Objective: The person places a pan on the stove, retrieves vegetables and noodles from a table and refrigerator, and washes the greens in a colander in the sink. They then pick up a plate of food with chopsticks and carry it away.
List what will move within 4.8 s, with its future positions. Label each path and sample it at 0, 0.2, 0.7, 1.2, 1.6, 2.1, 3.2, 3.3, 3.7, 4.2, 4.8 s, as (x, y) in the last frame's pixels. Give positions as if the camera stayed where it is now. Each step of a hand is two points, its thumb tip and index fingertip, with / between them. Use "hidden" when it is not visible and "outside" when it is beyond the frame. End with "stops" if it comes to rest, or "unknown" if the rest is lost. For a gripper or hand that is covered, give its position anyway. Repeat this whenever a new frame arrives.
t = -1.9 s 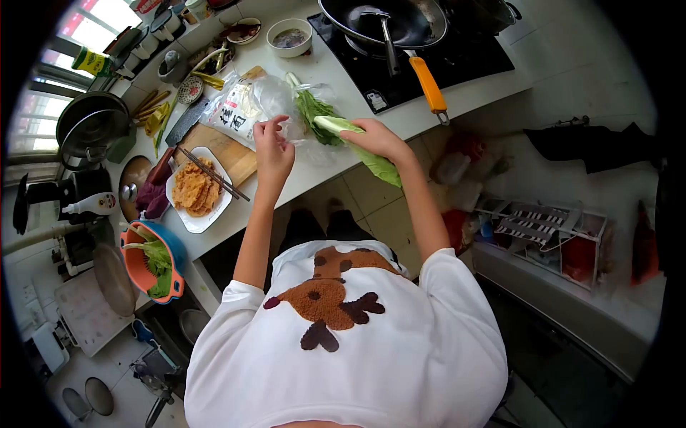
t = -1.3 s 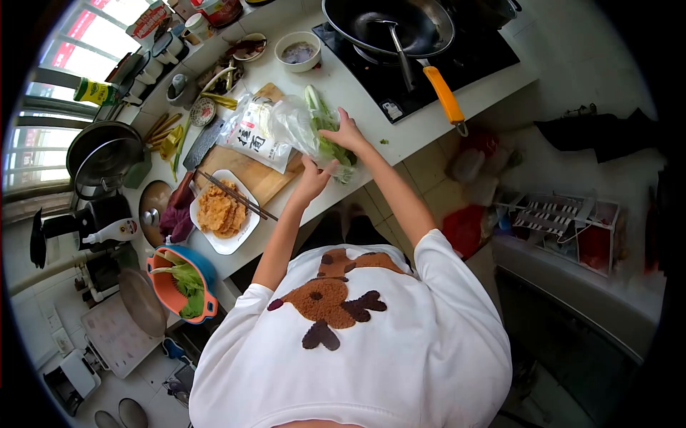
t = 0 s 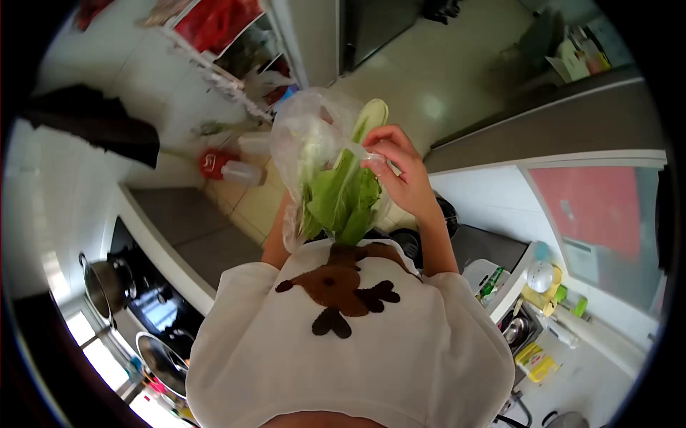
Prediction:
head of green lettuce: (345, 184) (388, 125) (446, 43) (486, 13) (520, 4) outside outside outside outside outside outside
clear plastic bag: (309, 144) (374, 71) (455, 19) outside outside outside outside outside outside outside outside
left hand: (314, 162)/(327, 140) (358, 114)/(377, 103) (443, 38)/(451, 50) outside/(481, 3) outside outside outside outside outside outside outside
right hand: (374, 156)/(372, 154) (431, 101)/(418, 104) (479, 12)/(475, 23) (511, 8)/(511, 16) outside outside outside outside outside outside (580, 11)/(582, 12)

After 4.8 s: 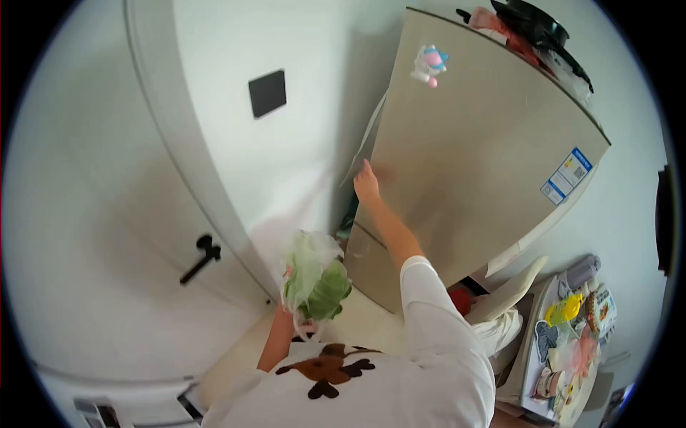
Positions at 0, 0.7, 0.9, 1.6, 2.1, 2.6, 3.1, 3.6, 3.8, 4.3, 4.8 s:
head of green lettuce: (318, 284) (296, 242) (311, 242) (346, 265) (391, 250) (478, 189) (488, 175) (488, 175) (488, 175) (488, 175) hidden
clear plastic bag: (314, 273) (297, 229) (317, 231) (351, 260) (397, 251) (480, 189) (488, 175) (488, 175) (488, 175) (488, 175) hidden
beige upper refrigerator door: (472, 160) (488, 181) (519, 250) (536, 318) (536, 318) (536, 318) (536, 318) (536, 318) (532, 325) (509, 326) (430, 202)
left hand: (293, 262)/(309, 256) (283, 226)/(294, 225) (302, 224)/(315, 228) (336, 247)/(352, 252) (395, 234)/(396, 232) (399, 229)/(405, 231) (404, 233)/(407, 238) (366, 300)/(370, 301) (343, 324)/(342, 326) (325, 343)/(325, 346) (328, 347)/(330, 347)
right hand: (361, 179)/(362, 173) (320, 246)/(323, 237) (305, 279)/(319, 269) (389, 290)/(374, 283) (387, 258)/(397, 257) (471, 188)/(484, 193) (451, 189)/(461, 184) (404, 391)/(415, 405) (425, 380)/(441, 392) (361, 368)/(380, 365) (342, 354)/(353, 349)

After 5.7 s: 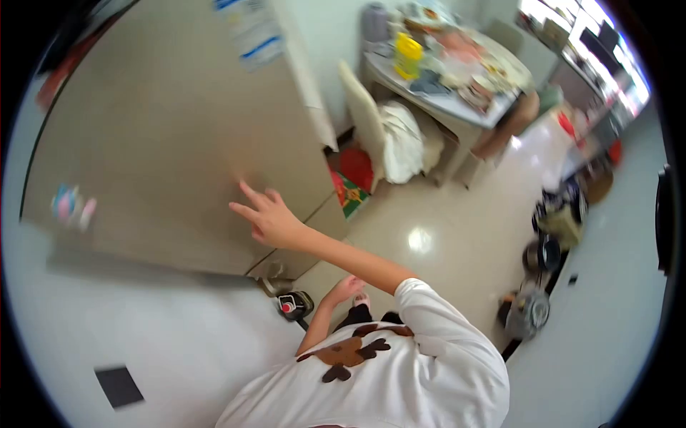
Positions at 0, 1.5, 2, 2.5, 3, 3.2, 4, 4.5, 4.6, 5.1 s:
left hand: (362, 280)/(365, 277) (563, 154)/(561, 158) (582, 130)/(581, 134) (583, 105)/(582, 107) (583, 96)/(582, 98) (580, 88)/(580, 90) (571, 70)/(571, 72) (562, 58)/(562, 60) (559, 56)/(559, 57) (535, 36)/(535, 35)
right hand: (261, 219)/(241, 197) (568, 190)/(565, 193) (600, 119)/(599, 121) (625, 83)/(624, 82) (619, 78)/(618, 77) (608, 65)/(608, 65) (579, 76)/(578, 77) (565, 61)/(564, 62) (560, 54)/(559, 55) (534, 28)/(534, 26)

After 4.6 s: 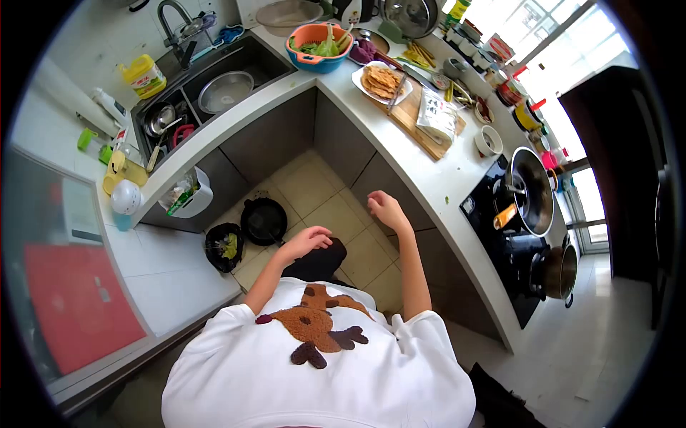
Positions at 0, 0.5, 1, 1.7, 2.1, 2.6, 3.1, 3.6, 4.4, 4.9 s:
bunch of loose lettuce leaves: (324, 46) (324, 46) (315, 54) (320, 50) (315, 65) (320, 31) (315, 21) stops
left hand: (324, 235)/(330, 233) (282, 97)/(285, 93) (278, 76)/(277, 74) (316, 44)/(309, 44) (328, 50)/(321, 49) (323, 19)/(323, 23) outside/(316, 4) outside/(315, 4) (325, 1)/(330, 0) (325, 5)/(328, 7)
right hand: (369, 199)/(371, 197) (321, 43)/(322, 36) (309, 68)/(314, 53) (331, 41)/(335, 41) (328, 51)/(337, 48) (331, 21)/(341, 19) (325, 12)/(326, 15) (318, 19)/(327, 23) (331, 2)/(335, 1) outside

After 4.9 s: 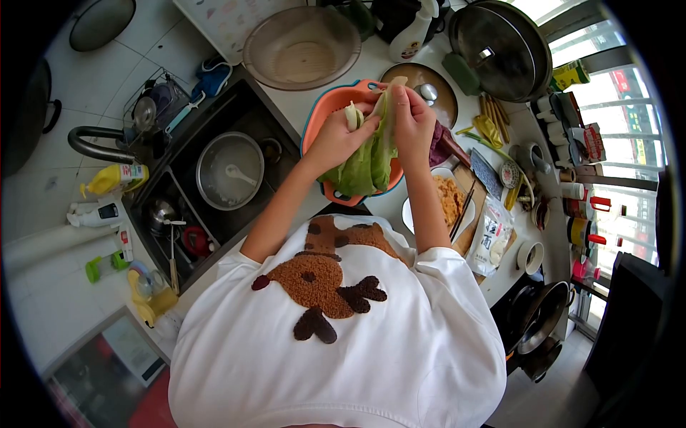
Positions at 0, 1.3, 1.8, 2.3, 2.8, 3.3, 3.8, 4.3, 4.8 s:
bunch of loose lettuce leaves: (362, 150) (346, 149) (350, 134) (353, 139) (318, 127) (348, 144) (344, 123) (353, 141) (351, 155)
left hand: (378, 117)/(382, 111) (372, 95)/(375, 103) (365, 93)/(364, 95) (366, 99)/(374, 94) (327, 86)/(332, 86) (372, 126)/(382, 122) (324, 70)/(332, 72) (349, 115)/(347, 111) (357, 132)/(344, 114)
right hand: (397, 87)/(384, 84) (387, 101)/(375, 99) (377, 103)/(377, 101) (380, 96)/(383, 96) (376, 187)/(370, 181) (391, 113)/(394, 114) (345, 154)/(355, 103) (366, 153)/(370, 128) (347, 167)/(357, 143)

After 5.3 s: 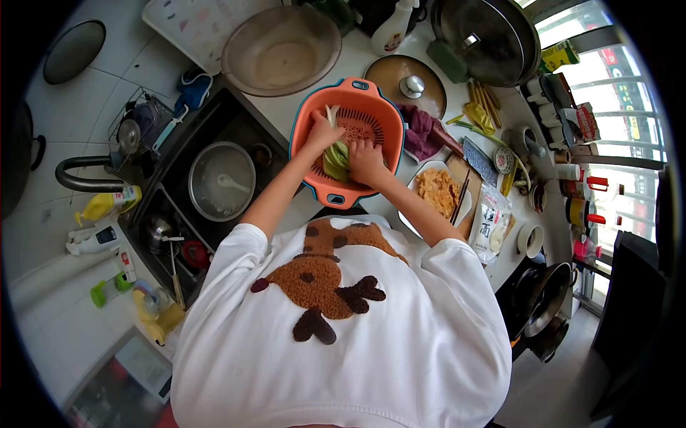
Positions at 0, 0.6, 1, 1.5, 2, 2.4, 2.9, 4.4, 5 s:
orange colander with blue basin: (347, 142) (348, 142) (290, 159) (207, 174) (193, 175) (188, 184) (188, 197) (201, 203) (195, 204)
bunch of loose lettuce leaves: (338, 153) (332, 150) (253, 173) (150, 244) (168, 203) (179, 208) (183, 214) (210, 206) (212, 209)
left hand: (342, 128)/(326, 111) (329, 110)/(328, 111) (228, 142)/(231, 139) (111, 257)/(115, 248) (140, 165)/(143, 165) (157, 165)/(147, 162) (189, 162)/(180, 162) (175, 173)/(175, 168) (194, 171)/(191, 169)
right hand: (352, 170)/(357, 140) (385, 151)/(386, 144) (343, 165)/(342, 165) (257, 151)/(255, 146) (232, 151)/(232, 150) (222, 163)/(222, 158) (224, 173)/(224, 166) (239, 185)/(236, 176) (235, 188)/(232, 178)

